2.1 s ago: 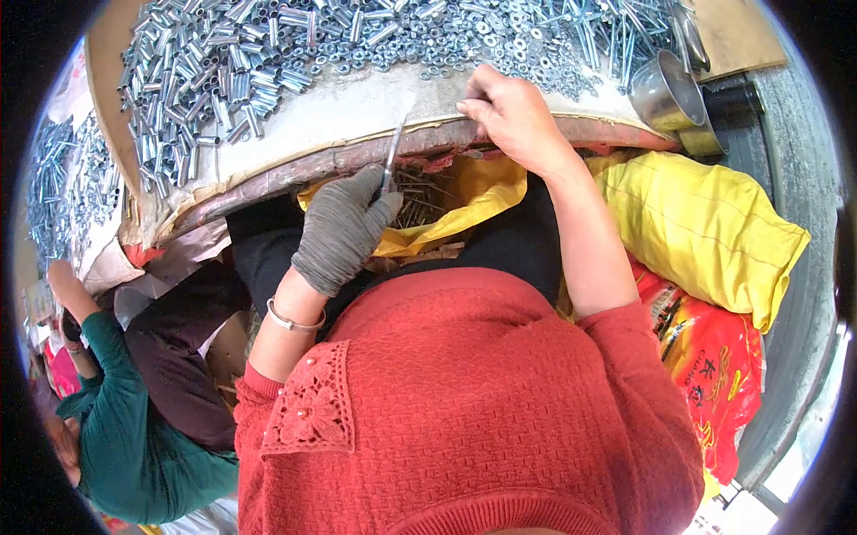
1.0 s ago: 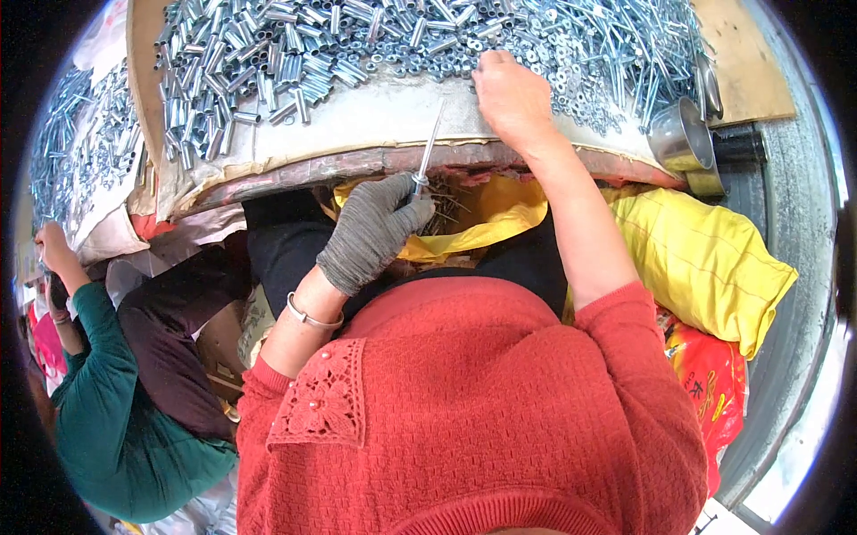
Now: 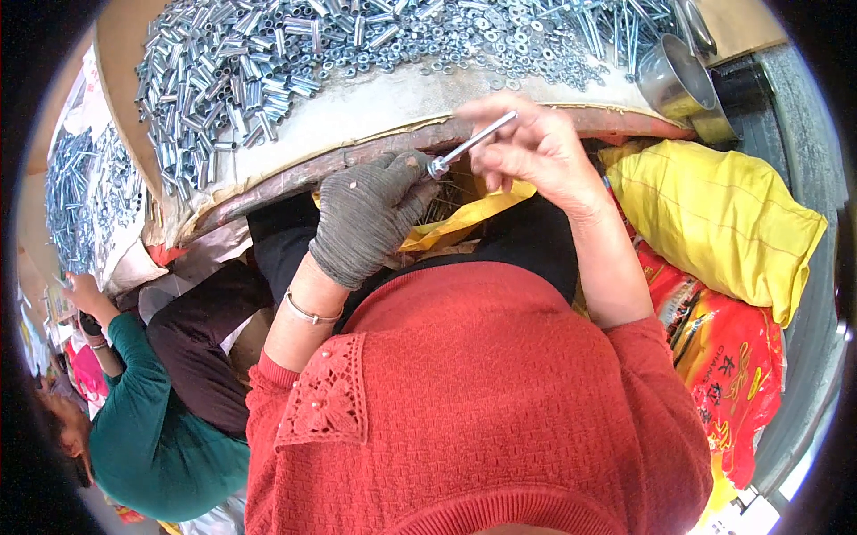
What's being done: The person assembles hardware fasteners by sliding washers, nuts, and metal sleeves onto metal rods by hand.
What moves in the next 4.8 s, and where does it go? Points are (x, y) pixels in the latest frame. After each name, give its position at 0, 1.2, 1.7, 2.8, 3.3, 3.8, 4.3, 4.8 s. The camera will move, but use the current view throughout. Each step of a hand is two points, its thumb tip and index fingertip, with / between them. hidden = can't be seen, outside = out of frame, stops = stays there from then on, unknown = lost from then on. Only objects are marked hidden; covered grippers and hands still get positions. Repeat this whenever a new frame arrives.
metal rod with sleeve and nut: (470, 143) (451, 133) hidden hidden hidden hidden hidden hidden
metal rod with sleeve and nut: hidden hidden hidden (455, 104) (413, 167) (383, 166) (390, 154) (395, 159)
handful of metal sleeves: hidden hidden hidden (351, 159) (359, 177) (398, 215) hidden hidden
left hand: (429, 186)/(419, 173) (421, 179)/(408, 168) (274, 138)/(288, 124) (326, 146)/(363, 115) (332, 144)/(364, 132) (406, 178)/(416, 182) (418, 176)/(429, 189) (419, 182)/(429, 199)
right hand: (478, 150)/(464, 124) (420, 126)/(428, 140) (472, 103)/(474, 107) (443, 113)/(453, 103) (453, 191)/(448, 177) (423, 108)/(426, 88) (494, 67)/(493, 61) (492, 83)/(496, 76)

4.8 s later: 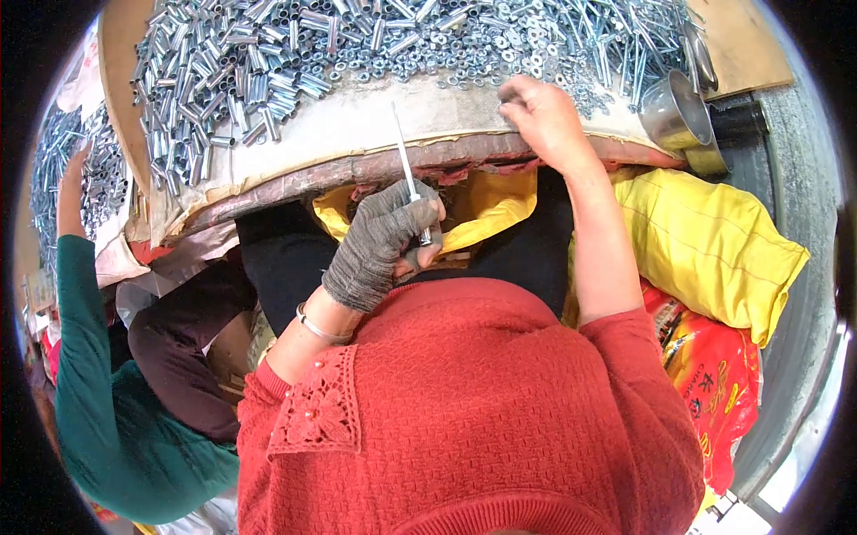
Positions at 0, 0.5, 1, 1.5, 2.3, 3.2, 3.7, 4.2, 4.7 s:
metal rod with sleeve and nut: (408, 174) (416, 163) (450, 186) (403, 151) (470, 196) (429, 129) (453, 156) (437, 186) hidden
left hand: (433, 200)/(438, 217) (410, 214)/(394, 213) (421, 225)/(408, 215) (413, 218)/(400, 219) (431, 240)/(420, 229) (394, 183)/(385, 183) (419, 208)/(405, 200) (377, 206)/(383, 196) (419, 216)/(428, 209)
right hand: (502, 103)/(506, 96) (486, 128)/(492, 129) (490, 149)/(484, 151) (430, 67)/(440, 59) (488, 197)/(489, 175) (481, 120)/(409, 125) (429, 154)/(430, 168) (446, 169)/(457, 169) (586, 50)/(592, 65)

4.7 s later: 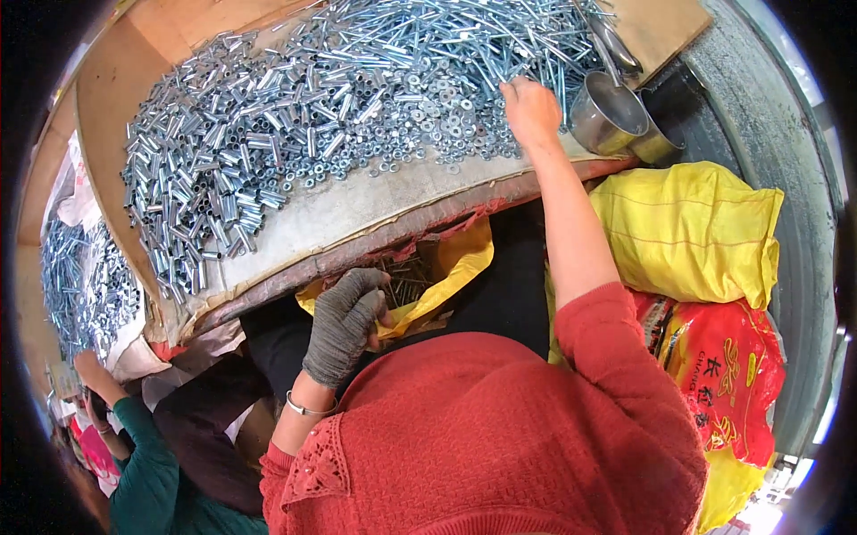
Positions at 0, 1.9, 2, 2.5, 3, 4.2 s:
metal rod with sleeve and nut: hidden (328, 245) (333, 248) (356, 253) (347, 258) (399, 259)
left hand: (377, 293)/(387, 284) (363, 260)/(357, 248) (357, 270)/(366, 264) (382, 280)/(394, 283) (374, 281)/(385, 285) (379, 301)/(366, 295)
right hand: (501, 87)/(513, 98) (308, 280)/(305, 221) (313, 278)/(308, 228) (445, 154)/(445, 147) (448, 154)/(447, 147) (408, 224)/(404, 220)

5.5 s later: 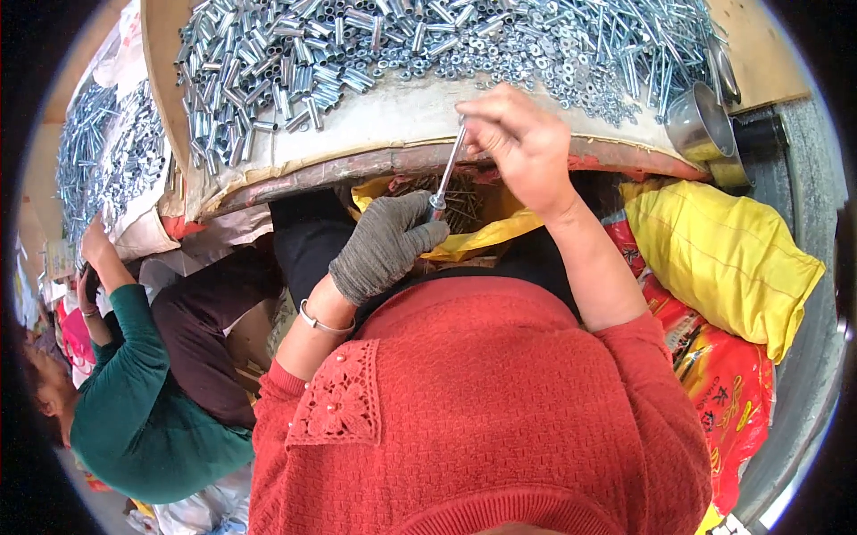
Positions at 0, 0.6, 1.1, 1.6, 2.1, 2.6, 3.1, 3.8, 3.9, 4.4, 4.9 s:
metal rod with sleeve and nut: (450, 167) (501, 158) (449, 140) (469, 153) (499, 190) hidden hidden hidden hidden hidden hidden
handful of metal sleeves: hidden hidden hidden hidden hidden hidden (247, 147) hidden hidden hidden (339, 144)
left hand: (443, 230)/(431, 229) (461, 217)/(451, 204) (425, 193)/(413, 188) (430, 192)/(417, 192) (471, 227)/(465, 221) (314, 123)/(296, 125) (236, 126)/(243, 120) (272, 113)/(266, 115) (286, 111)/(273, 112) (285, 124)/(282, 127) (342, 112)/(353, 108)
right hand: (467, 127)/(461, 110) (438, 176)/(426, 162) (457, 149)/(423, 132) (451, 136)/(447, 154) (476, 200)/(492, 205) (481, 108)/(488, 107) (489, 109)/(491, 106) (488, 108)/(492, 104) (489, 108)/(494, 105) (483, 110)/(488, 109) (545, 34)/(545, 31)

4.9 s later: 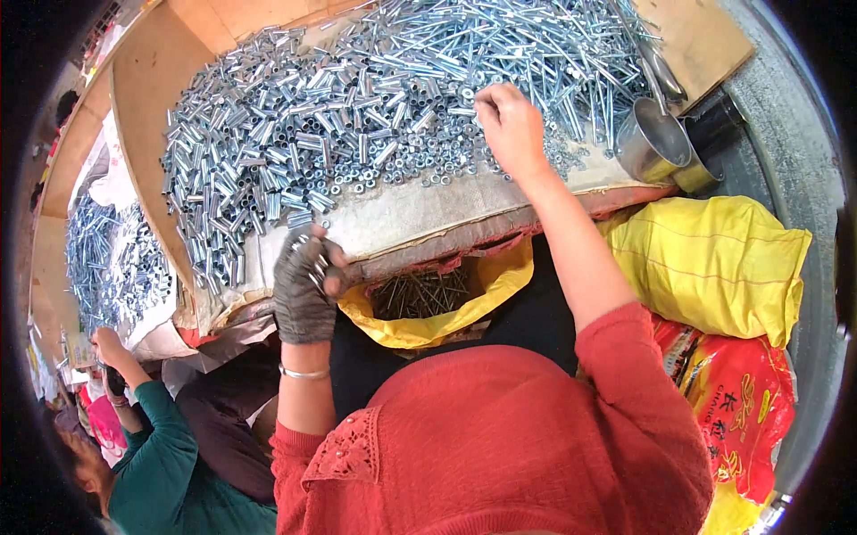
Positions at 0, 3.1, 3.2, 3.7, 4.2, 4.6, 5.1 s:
metal rod with sleeve and nut: hidden (398, 258) (397, 263) (406, 262) (402, 266) (379, 254) (446, 259)
handful of metal sleeves: (315, 265) (412, 316) (405, 325) (415, 322) (411, 324) hidden hidden
left hand: (311, 238)/(321, 229) (419, 281)/(427, 287) (416, 277)/(426, 292) (429, 283)/(434, 302) (424, 287)/(426, 308) (401, 288)/(397, 302) (420, 300)/(408, 294)
right hand: (480, 108)/(480, 104) (406, 254)/(399, 211) (462, 160)/(464, 146) (485, 166)/(483, 155) (490, 174)/(487, 169) (479, 181)/(491, 177) (468, 235)/(467, 231)

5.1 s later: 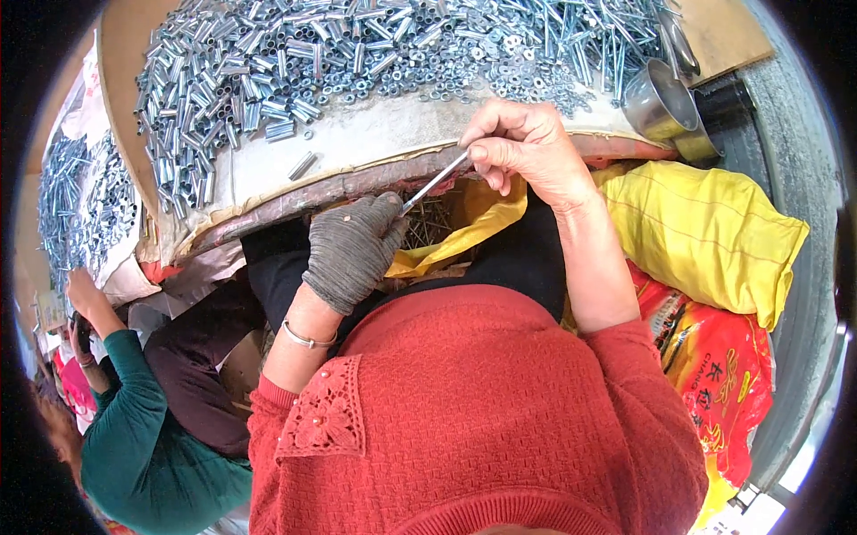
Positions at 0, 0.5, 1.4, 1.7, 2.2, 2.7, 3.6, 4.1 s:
metal rod with sleeve and nut: (437, 181) (399, 170) (430, 179) (446, 189) (430, 164) (454, 149) (460, 162) (429, 191)
left hand: (404, 224)/(392, 217) (405, 224)/(394, 224) (424, 229)/(414, 232) (428, 239)/(422, 233) (419, 226)/(412, 215) (427, 205)/(411, 202) (420, 211)/(409, 203) (387, 202)/(375, 191)
right hand: (468, 149)/(467, 146) (453, 82)/(459, 85) (452, 137)/(456, 117) (465, 148)/(476, 145) (453, 192)/(463, 102) (428, 184)/(374, 174) (455, 142)/(434, 156) (424, 201)/(442, 200)

